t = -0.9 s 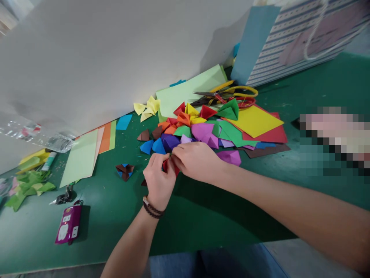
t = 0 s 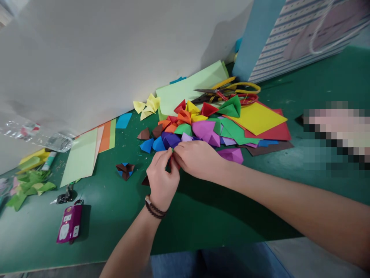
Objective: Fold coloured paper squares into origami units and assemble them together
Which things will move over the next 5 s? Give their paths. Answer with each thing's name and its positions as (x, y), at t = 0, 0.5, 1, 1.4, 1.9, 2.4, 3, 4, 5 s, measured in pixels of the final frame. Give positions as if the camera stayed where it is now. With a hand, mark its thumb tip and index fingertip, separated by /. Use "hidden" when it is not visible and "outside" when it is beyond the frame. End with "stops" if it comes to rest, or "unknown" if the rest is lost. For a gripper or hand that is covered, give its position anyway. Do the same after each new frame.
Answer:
red and green origami piece: hidden hidden (172, 161) (177, 163) (174, 159) (175, 159) (175, 164) (185, 170) (182, 171)
left hand: (171, 158)/(176, 151) (173, 162)/(179, 150) (168, 159)/(172, 149) (171, 161)/(171, 151) (171, 160)/(169, 151) (168, 160)/(175, 156) (172, 159)/(178, 164) (179, 165)/(186, 169) (177, 167)/(182, 172)
right hand: (176, 154)/(180, 158) (180, 156)/(181, 160) (176, 155)/(171, 148) (180, 159)/(177, 155) (179, 157)/(175, 148) (176, 160)/(175, 152) (174, 156)/(174, 153) (183, 162)/(184, 161) (181, 162)/(184, 164)

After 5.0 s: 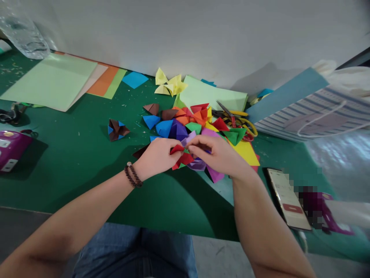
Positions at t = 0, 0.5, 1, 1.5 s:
left hand: (179, 153)/(181, 159) (176, 162)/(172, 165) (183, 154)/(186, 150) (180, 153)/(189, 153)
right hand: (188, 150)/(188, 152) (186, 160)/(196, 165) (187, 152)/(194, 161) (190, 153)/(192, 160)

